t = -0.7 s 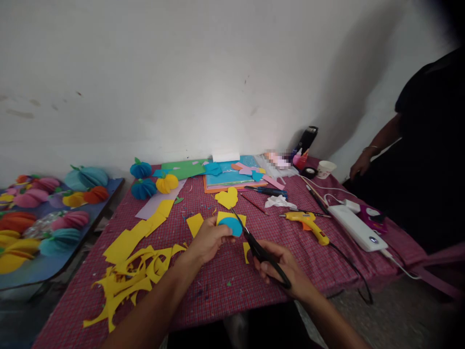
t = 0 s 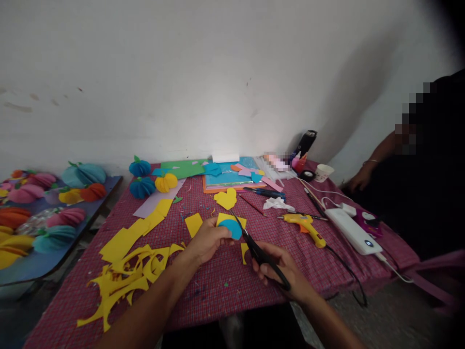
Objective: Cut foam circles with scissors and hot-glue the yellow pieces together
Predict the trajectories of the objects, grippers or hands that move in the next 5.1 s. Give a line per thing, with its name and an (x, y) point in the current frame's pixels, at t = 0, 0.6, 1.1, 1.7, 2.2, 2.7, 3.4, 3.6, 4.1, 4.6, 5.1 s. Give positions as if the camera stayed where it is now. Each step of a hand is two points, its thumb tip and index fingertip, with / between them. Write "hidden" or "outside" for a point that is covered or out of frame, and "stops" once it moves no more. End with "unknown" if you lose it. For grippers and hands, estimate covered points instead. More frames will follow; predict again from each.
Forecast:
black scissors: (259, 254) (261, 256) (262, 255) (263, 258) (261, 257) (263, 259) (264, 259) (265, 259) (266, 260) stops
blue foam circle: (231, 230) (231, 232) (232, 233) (233, 235) (233, 236) (233, 238) (233, 241) (234, 242) (235, 244) stops
yellow foam piece: (232, 220) (233, 222) (234, 223) (234, 224) (234, 225) (234, 227) (234, 229) (234, 229) (235, 231) stops
left hand: (233, 234)/(233, 227) (234, 236)/(234, 231) (235, 237)/(235, 232) (234, 239)/(235, 235) (234, 240)/(235, 235) (236, 243)/(237, 238) (236, 245)/(238, 241) (235, 246)/(237, 241) (236, 250)/(241, 244) (236, 251)/(240, 246) (238, 253)/(240, 249)
right hand: (259, 268)/(249, 251) (261, 270)/(250, 252) (261, 270)/(251, 251) (262, 271)/(251, 251) (261, 270)/(250, 252) (262, 273)/(250, 253) stops

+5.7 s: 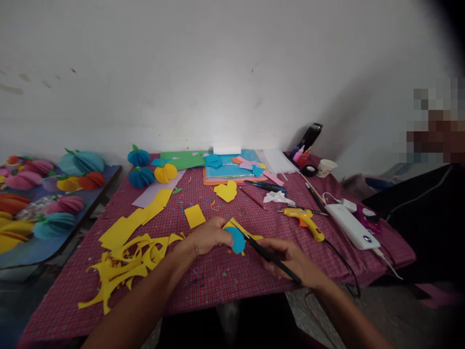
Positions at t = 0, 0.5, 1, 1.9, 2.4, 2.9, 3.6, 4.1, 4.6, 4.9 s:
black scissors: (267, 255) (267, 254) (267, 254) (266, 254) (283, 265) (272, 237) (286, 236) (271, 234) stops
blue foam circle: (235, 239) (235, 240) (235, 240) (234, 240) (234, 239) (233, 231) (238, 231) (232, 220) stops
yellow foam piece: (234, 226) (234, 227) (233, 226) (234, 226) (233, 228) (234, 222) (242, 223) (237, 216) (236, 212) (236, 211)
left hand: (237, 245)/(239, 243) (236, 247)/(240, 244) (235, 246)/(238, 242) (235, 245)/(238, 242) (234, 244)/(238, 241) (234, 235)/(236, 231) (236, 232)/(231, 231) (232, 219)/(222, 220) stops
right hand: (263, 266)/(251, 247) (265, 266)/(252, 247) (268, 266)/(254, 249) (266, 266)/(253, 249) (278, 271)/(264, 252) (278, 245)/(277, 240) (241, 232)/(240, 232) (281, 245)/(274, 235) (285, 248)/(278, 236) (281, 251)/(276, 238)

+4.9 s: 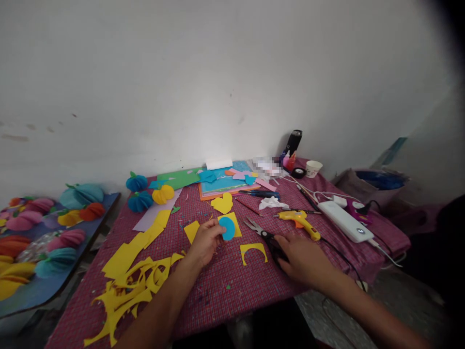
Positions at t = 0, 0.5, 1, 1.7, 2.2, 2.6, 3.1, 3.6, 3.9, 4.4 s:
black scissors: (270, 241) (288, 230) (262, 260) (253, 249) (254, 248) (254, 250) (254, 249) (253, 249) (256, 250) (257, 251)
right hand: (281, 256)/(275, 243) (299, 246)/(287, 236) (272, 282)/(257, 263) (254, 257)/(248, 253) (253, 258)/(247, 250) (253, 259)/(246, 248) (253, 259)/(247, 251) (252, 258)/(247, 254) (254, 262)/(249, 252) (257, 262)/(249, 251)

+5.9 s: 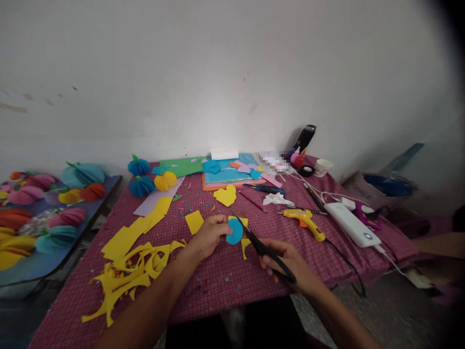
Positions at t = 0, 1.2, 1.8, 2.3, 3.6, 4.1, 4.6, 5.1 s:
blue foam circle: (234, 231) (235, 236) (235, 239) (235, 241) stops
yellow foam piece: (239, 221) (238, 226) (238, 227) (239, 230) stops
left hand: (233, 231)/(227, 230) (233, 236)/(227, 234) (234, 239)/(227, 237) (234, 241)/(230, 239) (233, 243)/(234, 242) (232, 242)/(233, 240) (233, 242)/(232, 240) (233, 244)/(236, 244)
right hand: (261, 258)/(252, 244) (262, 262)/(254, 247) (264, 264)/(255, 248) (268, 266)/(257, 253) (268, 266)/(257, 254) (268, 263)/(258, 253) (263, 263)/(253, 248) (268, 264)/(258, 253)

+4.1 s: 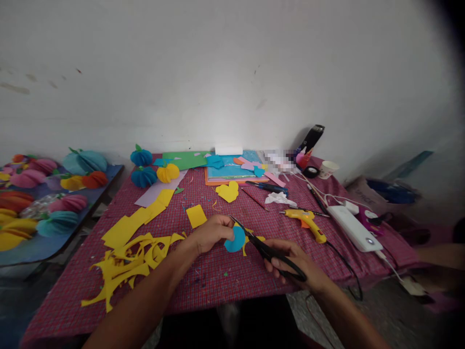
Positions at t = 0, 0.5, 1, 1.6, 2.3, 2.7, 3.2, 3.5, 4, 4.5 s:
black scissors: (268, 252) (265, 251) (269, 252) (269, 252) (268, 252) (270, 254) (272, 254) (273, 254) (274, 256) (276, 257)
right hand: (269, 261)/(258, 250) (264, 261)/(254, 245) (269, 262)/(258, 250) (268, 263)/(259, 251) (267, 262)/(259, 252) (271, 263)/(261, 251) (272, 263)/(262, 253) (272, 263)/(261, 252) (277, 267)/(264, 257) (278, 270)/(264, 257)

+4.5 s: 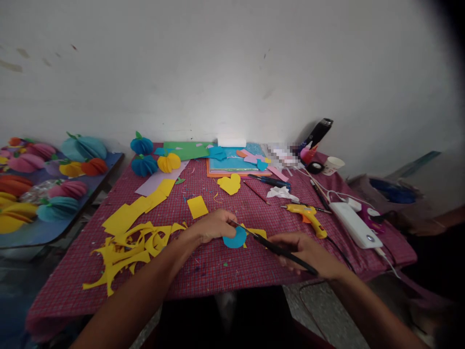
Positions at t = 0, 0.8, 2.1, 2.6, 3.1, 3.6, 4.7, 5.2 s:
black scissors: (278, 250) (270, 228) (287, 239) stops
blue foam circle: (235, 237) (237, 212) (226, 190) (226, 190) (227, 194) (228, 193) (258, 169) (249, 178)
yellow foam piece: (240, 227) hidden hidden hidden hidden hidden (222, 180) (239, 187)
left hand: (234, 236)/(236, 236) (236, 213)/(227, 215) (227, 193)/(223, 197) (227, 193)/(224, 198) (230, 196)/(228, 196) (228, 193)/(226, 195) (221, 177)/(218, 184) (198, 199)/(199, 196)
right hand: (279, 263)/(264, 249) (276, 241)/(273, 231) (233, 191)/(236, 200) (233, 193)/(236, 201) (236, 193)/(236, 199) (236, 194)/(239, 203) (262, 174)/(262, 184) (253, 181)/(255, 188)

